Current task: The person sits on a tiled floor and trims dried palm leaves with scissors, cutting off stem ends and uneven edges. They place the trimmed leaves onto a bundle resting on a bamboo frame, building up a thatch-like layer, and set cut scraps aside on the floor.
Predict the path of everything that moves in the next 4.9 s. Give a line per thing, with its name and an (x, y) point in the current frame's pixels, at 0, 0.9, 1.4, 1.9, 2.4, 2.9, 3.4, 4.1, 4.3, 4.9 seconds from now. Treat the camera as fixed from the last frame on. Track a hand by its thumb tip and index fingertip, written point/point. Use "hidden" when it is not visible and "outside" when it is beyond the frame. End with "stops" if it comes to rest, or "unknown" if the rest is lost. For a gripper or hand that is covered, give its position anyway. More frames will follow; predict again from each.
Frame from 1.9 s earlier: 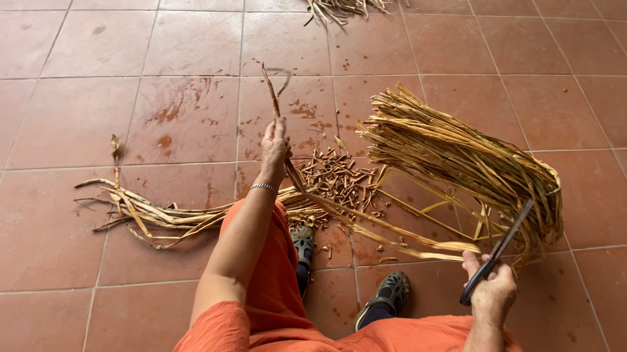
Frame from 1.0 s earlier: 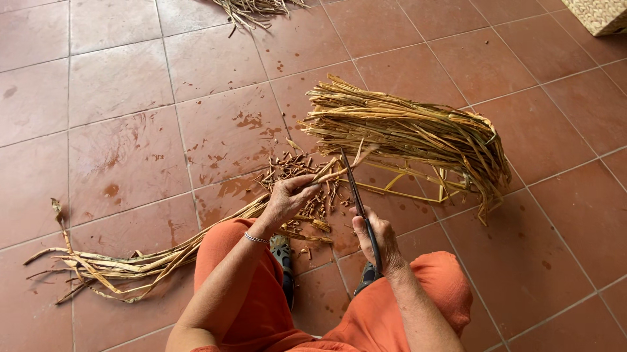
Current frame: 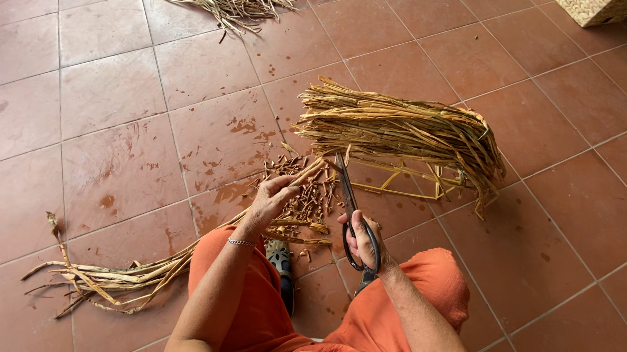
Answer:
black-handled metal scissors: (352, 207) (437, 213) (439, 216) (451, 232) (466, 254) (468, 255) (451, 244) (437, 205) (433, 188) (407, 169)
small bunch of dried stalks: (266, 207) (293, 158) (347, 122) (406, 83) (453, 126) (388, 106) (384, 104) (391, 103) hidden hidden
left hand: (298, 188)/(304, 183) (294, 97)/(296, 91) unknown
right hand: (359, 213)/(341, 222) (457, 214)/(418, 212) (455, 220)/(417, 219) (465, 239)/(427, 235) (480, 260)/(443, 248) (480, 270)/(445, 249) (461, 256)/(425, 242) (449, 213)/(415, 207) (442, 199)/(413, 197) (404, 179)/(396, 185)

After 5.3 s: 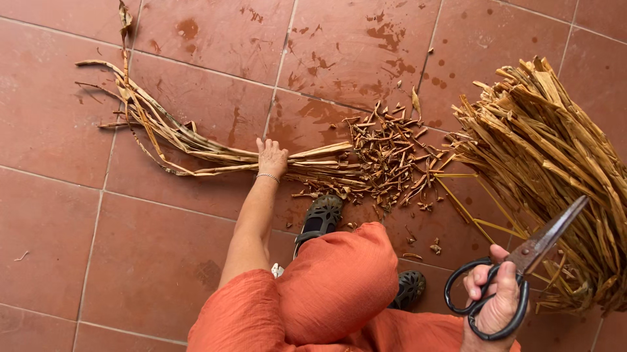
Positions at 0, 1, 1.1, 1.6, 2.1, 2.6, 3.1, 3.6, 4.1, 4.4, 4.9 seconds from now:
black-handled metal scissors: (522, 258) (537, 278) (554, 299) (529, 299) (484, 277) (481, 277) (480, 280) (507, 291) (471, 274) (469, 270) (484, 276)
bunch of thick dried stalks: (245, 156) (330, 224) (332, 225) (358, 258) (356, 255) (352, 250) (354, 252) (348, 238) (340, 215) (344, 227) (346, 229)
left hand: (281, 156)/(284, 153) (434, 232)/(445, 210) (435, 245)/(441, 225) (464, 296)/(476, 265) (484, 243)/(492, 227) (476, 245)/(474, 235) (474, 249)/(472, 239) (464, 240)/(467, 225) (453, 222)/(457, 194) (450, 224)/(471, 196) (445, 231)/(421, 237)
right hand: (512, 266)/(493, 251) (477, 269)/(497, 253) (488, 278)/(503, 260) (481, 282)/(501, 273) (482, 295)/(465, 258) (476, 291)/(463, 260) (479, 297)/(459, 264) (496, 311)/(480, 267) (457, 293)/(469, 254) (458, 286)/(473, 249) (472, 291)/(481, 254)

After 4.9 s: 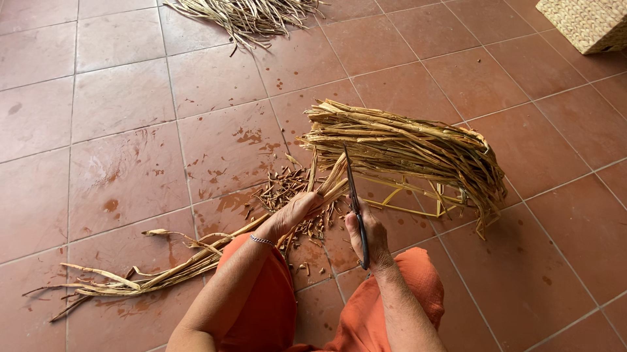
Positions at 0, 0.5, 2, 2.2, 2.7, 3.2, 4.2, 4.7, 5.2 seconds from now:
black-handled metal scissors: (356, 204) (357, 205) (360, 210) (359, 210) (367, 206) (370, 199) (387, 196) (412, 193) (398, 232)
bunch of thick dried stalks: (249, 228) (249, 229) (251, 227) (251, 227) (251, 228) (266, 231) (273, 233) (293, 223) (294, 217)
left hand: (318, 196)/(312, 211) (317, 197)/(314, 216) (315, 191)/(319, 192) (316, 194)/(318, 197) (319, 198)/(322, 199) (330, 204)/(334, 201) (339, 222)/(343, 201) (303, 219)/(325, 221) (250, 179)/(254, 182)
right hand: (349, 214)/(352, 196) (350, 211)/(351, 208) (356, 214)/(349, 206) (354, 216)/(349, 209) (366, 211)/(353, 216) (346, 207)/(353, 199) (356, 203)/(364, 198) (379, 205)/(378, 201) (381, 255)/(384, 248)

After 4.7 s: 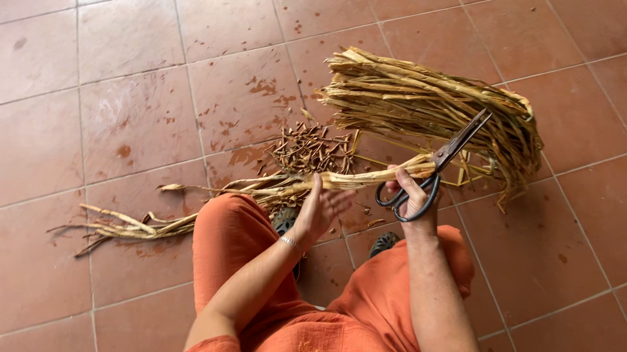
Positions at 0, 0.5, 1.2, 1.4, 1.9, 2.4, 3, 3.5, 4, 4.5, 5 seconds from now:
black-handled metal scissors: (440, 159) (417, 200) (388, 226) (375, 231) (364, 214) (360, 196) (375, 187) (396, 184) (372, 191) (359, 187) (385, 184)
bunch of thick dried stalks: (306, 182) (308, 176) (280, 178) (273, 180) (286, 183) (296, 199) (291, 197) (294, 199) (292, 194) (291, 194) (295, 200)
left hand: (316, 179)/(339, 182) (262, 133)/(266, 135) (185, 97)/(192, 100) (188, 93)/(193, 93) (284, 124)/(292, 119) (334, 150)/(332, 139) (334, 146)/(343, 147) (335, 159)/(343, 156) (309, 132)/(323, 138) (321, 152)/(331, 168) (335, 164)/(352, 153)
right hand: (401, 170)/(401, 166) (396, 223)/(399, 215) (389, 247)/(388, 226) (374, 252)/(376, 234) (352, 222)/(360, 207) (360, 203)/(351, 195) (380, 194)/(365, 186) (399, 187)/(381, 186) (389, 192)/(357, 195) (381, 187)/(340, 194) (361, 192)/(367, 181)

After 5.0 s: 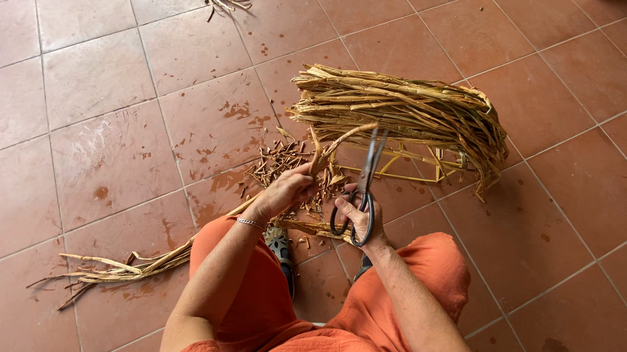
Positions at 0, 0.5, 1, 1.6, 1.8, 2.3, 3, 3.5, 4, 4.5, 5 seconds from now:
black-handled metal scissors: (362, 189) (376, 184) (452, 175) (608, 175) (604, 166) (588, 141) (571, 162) (404, 158) (351, 176) (338, 179) (347, 172)
bunch of thick dried stalks: (279, 217) (299, 218) (339, 208) (444, 169) (434, 137) (439, 100) (404, 90) hidden hidden hidden hidden
single long dried stalk: hidden hidden hidden hidden hidden hidden hidden hidden (197, 243) (201, 236) (203, 231)
left hand: (311, 177)/(327, 164) (346, 201)/(358, 175) (333, 227)/(336, 212) (314, 209)/(318, 201) (317, 138)/(319, 130) (348, 91)/(356, 76) (362, 113)/(364, 78) (260, 161)/(260, 159) (238, 223)/(235, 213) (264, 183)/(267, 183) (292, 166)/(295, 169)
right hand: (340, 200)/(346, 189) (348, 191)/(359, 182) (419, 181)/(431, 170) (601, 151)/(608, 151) (617, 142)/(616, 144) (601, 113)/(597, 111) (542, 157)/(559, 153) (404, 169)/(388, 168) (346, 188)/(343, 187) (341, 181)/(333, 187) (353, 178)/(341, 173)

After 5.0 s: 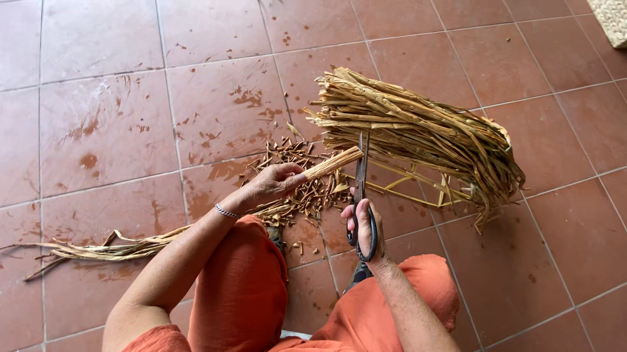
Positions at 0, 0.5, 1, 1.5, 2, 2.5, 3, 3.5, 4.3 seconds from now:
black-handled metal scissors: (360, 193) (359, 198) (349, 199) (348, 203) (349, 199) (349, 198) (345, 197) (349, 200) (370, 182)
single long dried stalk: (201, 230) (209, 227) (231, 220) (233, 219) (234, 218) (233, 218) (232, 220) (233, 221) (251, 213)
left hand: (304, 177)/(306, 179) (325, 183)/(325, 183) (341, 161)/(340, 165) (335, 160)/(335, 167) (338, 165)/(336, 172) (339, 167)/(336, 175) (332, 157)/(332, 166) (340, 169)/(337, 178) (349, 193)/(346, 196)
right hand: (366, 202)/(352, 191) (357, 206)/(347, 196) (348, 210)/(342, 194) (343, 210)/(342, 200) (349, 209)/(340, 195) (351, 207)/(341, 192) (351, 207)/(334, 196) (352, 207)/(342, 212) (378, 184)/(353, 190)

